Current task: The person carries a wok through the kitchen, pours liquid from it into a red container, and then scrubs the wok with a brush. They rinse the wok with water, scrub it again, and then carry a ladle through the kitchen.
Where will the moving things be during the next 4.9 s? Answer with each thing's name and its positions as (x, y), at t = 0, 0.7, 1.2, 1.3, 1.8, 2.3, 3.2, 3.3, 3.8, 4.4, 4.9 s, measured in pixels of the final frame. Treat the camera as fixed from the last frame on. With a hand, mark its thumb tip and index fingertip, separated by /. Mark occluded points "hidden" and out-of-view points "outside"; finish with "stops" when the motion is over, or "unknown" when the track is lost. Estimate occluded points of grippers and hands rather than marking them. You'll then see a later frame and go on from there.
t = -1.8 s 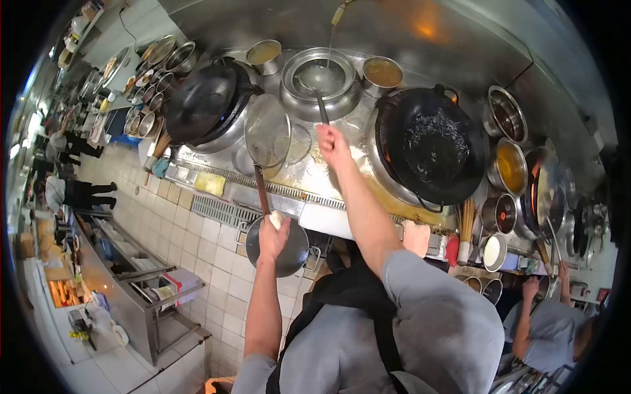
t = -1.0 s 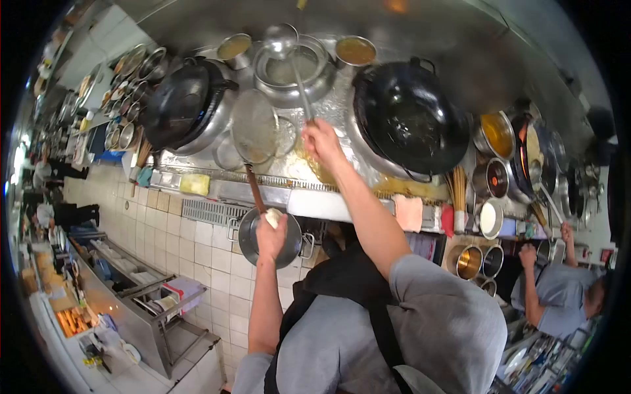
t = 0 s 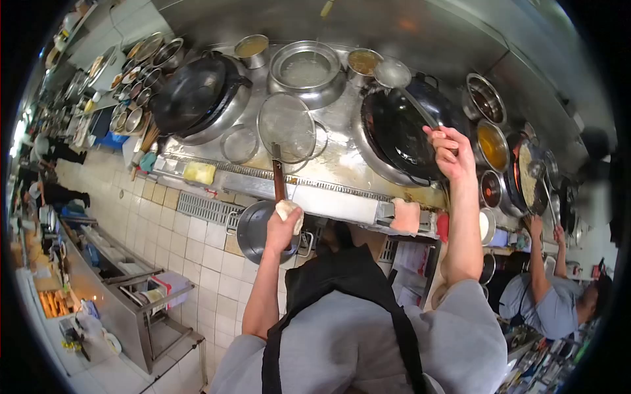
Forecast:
long steel ladle: (413, 100) (350, 167) (341, 187) stops
wire strainer with wooden handle: (286, 129) (325, 144) stops
bamboo wok brush: (454, 203) (454, 203) (459, 199) (453, 199) (464, 163) (407, 137) (442, 157) (444, 127) (416, 102) (438, 164) (410, 149)
small white cloth: (289, 212) (313, 227) (327, 214) (356, 203) (412, 182) stops
left hand: (296, 207)/(294, 207) (316, 221)/(318, 224) (334, 208)/(332, 206) (362, 198)/(361, 196) (419, 173)/(419, 180) (419, 175)/(419, 179) (425, 179)/(423, 182) stops
right hand: (445, 127)/(427, 126) (368, 227)/(374, 220) (452, 225)/(464, 213) (447, 226)/(457, 216) (482, 187)/(482, 174) (425, 147)/(426, 143) (459, 176)/(457, 171) (454, 142)/(453, 139) (424, 125)/(429, 119) (454, 179)/(453, 176) (429, 166)/(426, 160)

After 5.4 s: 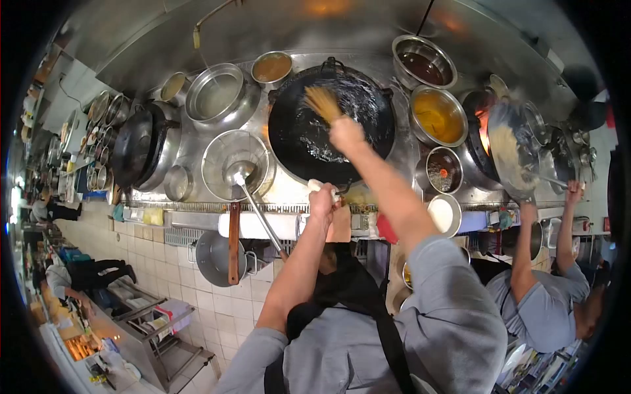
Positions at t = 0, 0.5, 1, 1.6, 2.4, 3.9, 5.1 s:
black two-handled wok: (331, 126) (331, 127) (331, 130) (332, 129) (333, 128) (328, 151) (297, 149)
bamboo wok brush: (325, 106) (332, 102) (365, 127) (347, 102) (323, 101) (409, 217) (406, 194)
small white cloth: (318, 186) (318, 188) (317, 187) (316, 187) (313, 186) (281, 199) (238, 190)
left hand: (331, 184)/(333, 188) (330, 184)/(332, 187) (330, 184)/(331, 188) (330, 185)/(331, 188) (325, 185)/(328, 188) (300, 205)/(298, 207) (253, 194)/(249, 190)
right hand: (338, 129)/(339, 127) (342, 123)/(344, 122) (379, 139)/(369, 130) (357, 123)/(357, 120) (343, 122)/(342, 120) (417, 235)/(417, 229) (395, 206)/(400, 199)

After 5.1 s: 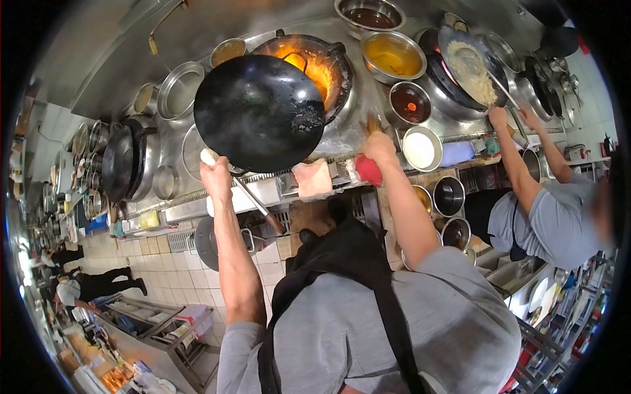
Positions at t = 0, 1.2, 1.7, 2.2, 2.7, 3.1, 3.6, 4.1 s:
black two-handled wok: (259, 113) (288, 86) stops
long steel ladle: (250, 195) (229, 183) (170, 112) (171, 107) (229, 79) (238, 74) (172, 95) (175, 89)
bamboo wok brush: (375, 131) (326, 143) stops
small white cloth: (209, 158) (273, 171) (169, 259) (188, 263) (187, 227) (194, 231) (185, 267) (181, 252)
left hand: (222, 158)/(219, 157) (279, 162)/(283, 167) (169, 253)/(174, 251) (187, 256)/(193, 255) (187, 219)/(194, 221) (195, 224)/(201, 226) (181, 260)/(187, 259) (179, 246)/(186, 246)
right hand: (366, 144)/(371, 138) (269, 224)/(271, 218) (185, 136)/(191, 132) (183, 108)/(176, 116) (249, 78)/(243, 90) (258, 122)/(265, 115) (171, 118)/(169, 120) (190, 97)/(180, 106)

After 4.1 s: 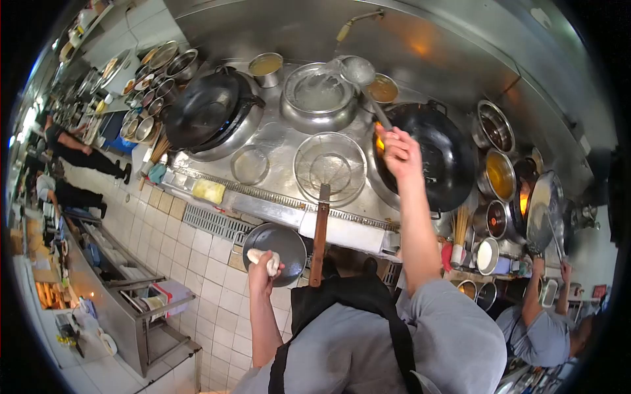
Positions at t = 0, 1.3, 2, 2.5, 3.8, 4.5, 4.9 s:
long steel ladle: (374, 102) (328, 96) (445, 159) (453, 190) stops
bamboo wok brush: (459, 234) (459, 234) (459, 234) (459, 234) (466, 233) (446, 224) (437, 222)
small white cloth: (264, 259) (287, 279) (306, 248) (304, 247) (420, 263) (377, 255) (376, 252)
left hand: (269, 252)/(273, 255) (289, 273)/(286, 268) (300, 241)/(313, 241) (301, 241)/(308, 239) (420, 267)/(423, 254) (380, 264)/(380, 251) (380, 261)/(381, 247)
right hand: (398, 128)/(380, 127) (322, 104)/(322, 105) (471, 178)/(454, 179) (470, 240)/(472, 224) (464, 234)/(462, 238) (458, 222)/(456, 229) (444, 228)/(444, 234)

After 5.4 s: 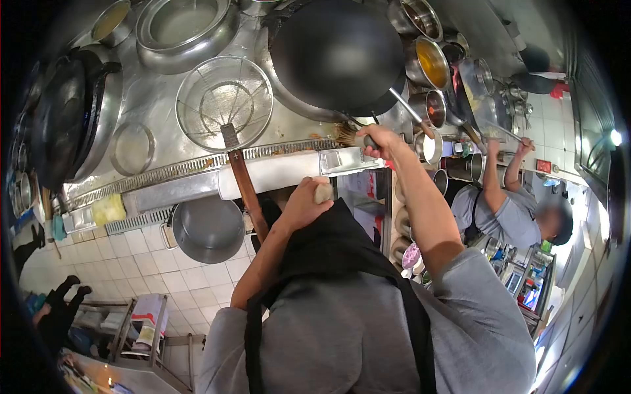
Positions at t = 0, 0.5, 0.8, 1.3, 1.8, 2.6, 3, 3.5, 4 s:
bamboo wok brush: (353, 137) (309, 128) (361, 137) (407, 124) (300, 147) (328, 135) (340, 139) (352, 146) (352, 148)
small white cloth: (322, 192) (316, 194) (310, 194) (318, 192) (322, 206) (381, 187) (368, 188) (393, 169) hidden
pink cloth: hidden hidden hidden hidden hidden hidden (352, 160) (375, 161) (353, 159)
left hand: (330, 202)/(326, 183) (324, 207)/(318, 190) (319, 205)/(310, 188) (328, 205)/(317, 187) (331, 219)/(324, 200) (376, 190)/(376, 175) (363, 185)/(363, 170) (394, 171)/(394, 151) (372, 176)/(366, 165)
right hand: (359, 132)/(362, 139) (316, 134)/(322, 136) (383, 152)/(375, 143) (402, 133)/(403, 135) (298, 150)/(306, 153) (318, 129)/(312, 120) (327, 142)/(319, 130) (333, 141)/(329, 129) (335, 140)/(329, 130)

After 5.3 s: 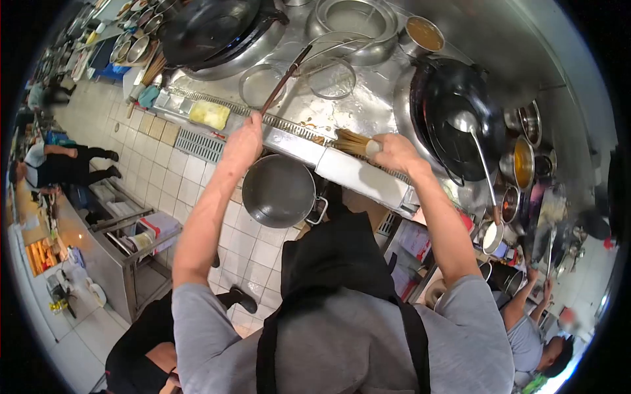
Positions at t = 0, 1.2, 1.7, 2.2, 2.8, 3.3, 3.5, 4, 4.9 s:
wire strainer with wooden handle: (331, 53) (239, 50) (266, 60) (318, 71) (285, 44) (325, 92) (327, 94) (318, 92) (314, 91)
bamboo wok brush: (357, 144) (279, 97) (257, 105) (321, 124) (299, 107) (358, 125) (367, 126) (369, 135) (372, 119)
left hand: (253, 130)/(254, 123) (188, 148)/(186, 136) (196, 132)/(194, 120) (234, 149)/(236, 131) (236, 134)/(231, 129) (260, 173)/(259, 167) (260, 171)/(258, 166) (263, 174)/(261, 170) (271, 181)/(268, 176)
right hand: (377, 154)/(377, 145) (307, 104)/(304, 101) (285, 113)/(283, 112) (356, 138)/(348, 131) (329, 121)/(328, 120) (396, 147)/(380, 132) (405, 152)/(387, 133) (403, 154)/(387, 142) (403, 141)/(388, 130)

